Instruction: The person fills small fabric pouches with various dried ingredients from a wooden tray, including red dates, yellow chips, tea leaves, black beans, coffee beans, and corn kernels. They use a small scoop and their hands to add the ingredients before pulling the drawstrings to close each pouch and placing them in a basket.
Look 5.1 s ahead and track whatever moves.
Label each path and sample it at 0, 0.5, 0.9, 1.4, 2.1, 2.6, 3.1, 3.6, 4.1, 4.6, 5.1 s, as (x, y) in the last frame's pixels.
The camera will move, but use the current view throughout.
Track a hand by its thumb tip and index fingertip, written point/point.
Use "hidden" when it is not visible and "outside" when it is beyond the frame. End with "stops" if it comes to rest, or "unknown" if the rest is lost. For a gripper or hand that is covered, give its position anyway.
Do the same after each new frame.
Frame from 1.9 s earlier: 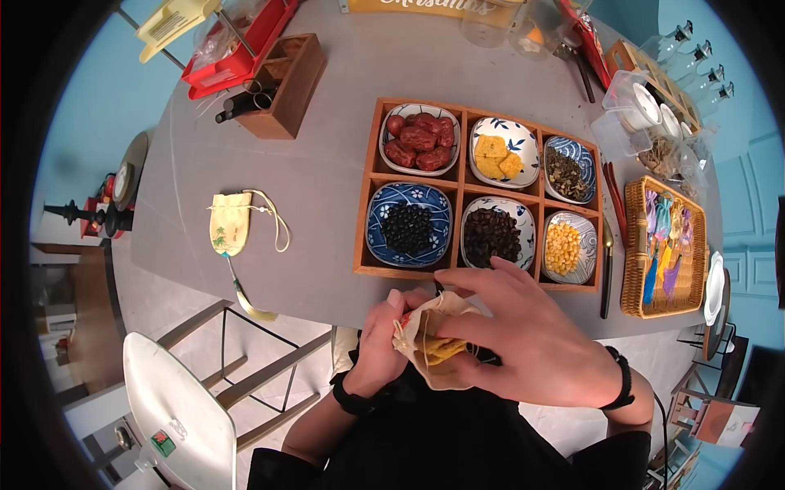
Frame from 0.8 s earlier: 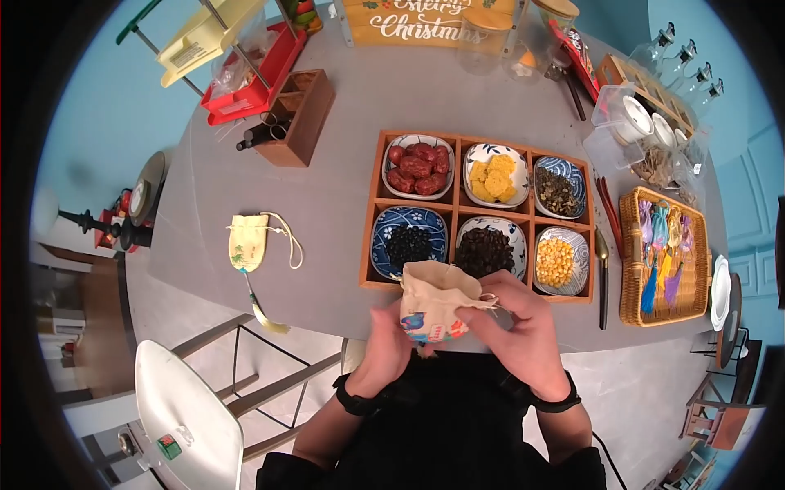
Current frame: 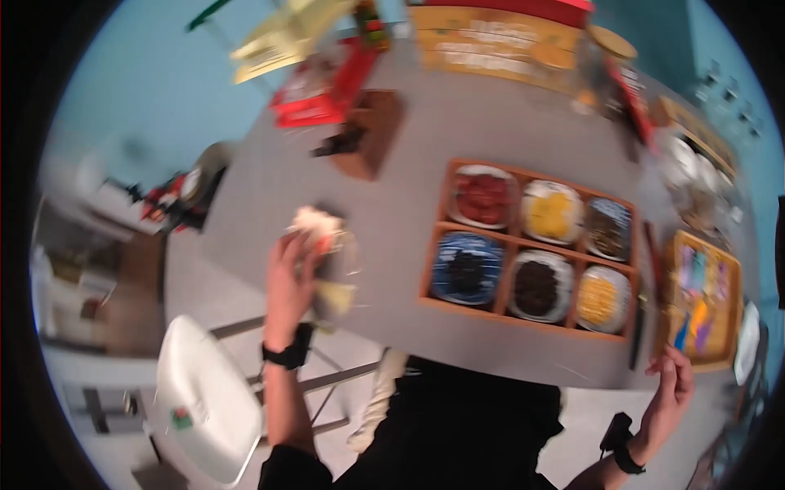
pink and purple drawstring pouch: (720, 279) (720, 279) (723, 287) (678, 357) (490, 352) (495, 354) (502, 350) (499, 344) (500, 353) (485, 353) (489, 355)
left hand: (310, 256)/(305, 234) (331, 259)/(334, 243) (375, 288)/(382, 277) (528, 366)/(535, 357) (473, 369)/(477, 355) (468, 360)/(472, 343) (489, 362)/(479, 358) (484, 355)/(482, 338) (483, 364)/(492, 340) (455, 346)/(462, 323) (464, 347)/(473, 329)
right hand: (664, 363)/(663, 349) (724, 317)/(726, 311) (722, 287)/(724, 294) (651, 377)/(664, 371) (511, 372)/(527, 342) (506, 373)/(516, 340) (509, 368)/(521, 336) (500, 374)/(509, 355) (493, 384)/(509, 351) (511, 389)/(510, 372) (518, 394)/(514, 376)

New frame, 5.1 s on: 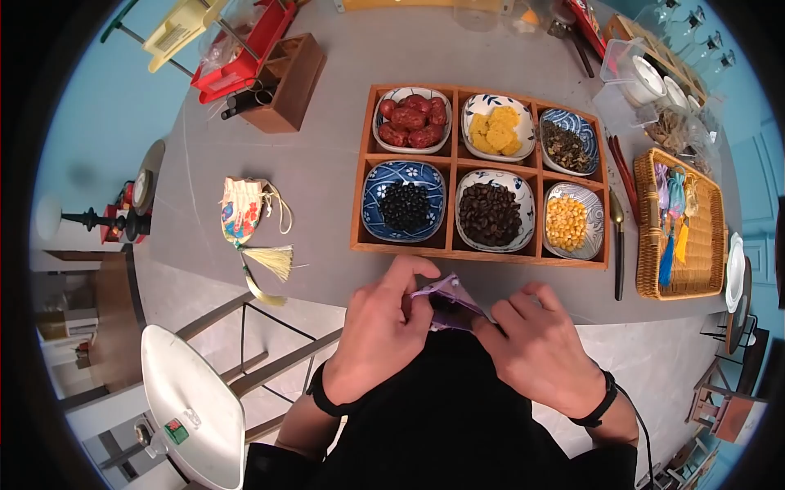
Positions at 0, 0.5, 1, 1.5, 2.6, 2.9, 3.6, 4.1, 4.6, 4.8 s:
pink and purple drawstring pouch: (449, 303) (467, 335) (497, 316) (473, 223) (583, 129) (575, 124) (580, 120) (571, 117) (573, 123) (570, 128)
gold scoop with black handle: (618, 243) (618, 243) (618, 243) (618, 243) (618, 243) (621, 242) (605, 158) stops
left hand: (419, 297)/(425, 273) (425, 336)/(467, 242) (496, 375)/(507, 280) (478, 284)/(476, 190) (554, 95)/(581, 92) (536, 106)/(565, 88) (546, 116)/(568, 95) (530, 108)/(564, 88) (541, 113)/(562, 96) (540, 116)/(551, 98)
right hand: (495, 344)/(486, 323) (523, 375)/(502, 352) (551, 347)/(547, 329) (604, 286)/(603, 269) (630, 286)/(642, 272) (622, 283)/(634, 270) (633, 190)/(619, 182) (636, 181)/(621, 169) (630, 173)/(621, 161) (631, 183)/(626, 171)

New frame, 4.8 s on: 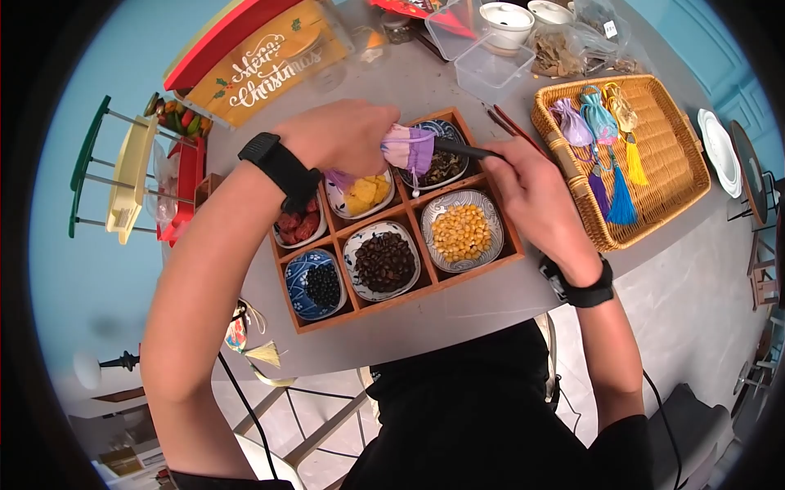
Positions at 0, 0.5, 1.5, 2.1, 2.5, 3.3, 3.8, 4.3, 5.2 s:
gold scoop with black handle: (456, 147) (472, 150) (465, 150) (461, 146) (465, 148) (461, 148) (472, 150) (469, 156) (475, 154)
left hand: (369, 161)/(376, 134) (373, 166)/(374, 140) (378, 161)/(389, 130) (373, 147)/(390, 112) (371, 149)/(388, 115) (379, 153)/(392, 119) (373, 153)/(382, 118) (370, 157)/(379, 120) (370, 165)/(372, 131)
right hand: (491, 163)/(486, 151) (507, 166)/(503, 154) (490, 161)/(476, 163) (492, 155)/(481, 146) (499, 160)/(489, 153) (481, 157)/(469, 153) (509, 162)/(501, 156) (511, 169)/(499, 158) (515, 170)/(506, 157)

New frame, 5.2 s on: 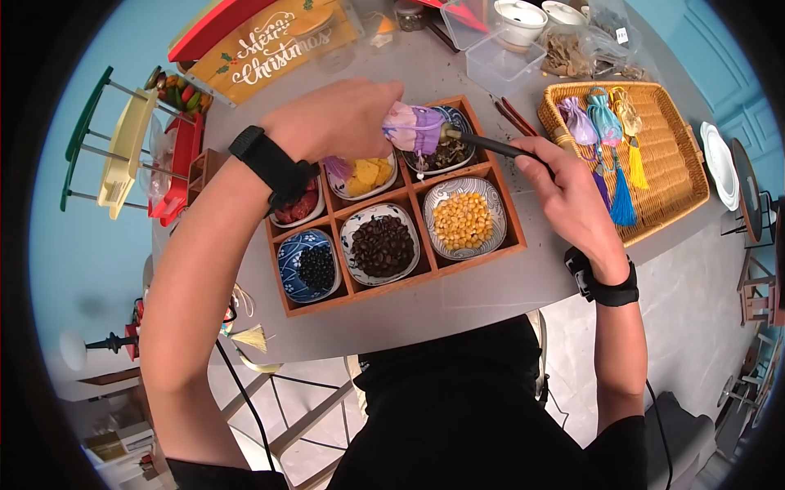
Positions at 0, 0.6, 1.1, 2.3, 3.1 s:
left hand: (376, 145)/(380, 111) (395, 156)/(394, 128) (370, 136)/(390, 99) (377, 143)/(386, 107) (377, 143)/(380, 114)
right hand: (524, 160)/(515, 147) (497, 144)/(485, 135) (526, 145)/(515, 139) (518, 156)/(509, 142) (518, 154)/(509, 138)

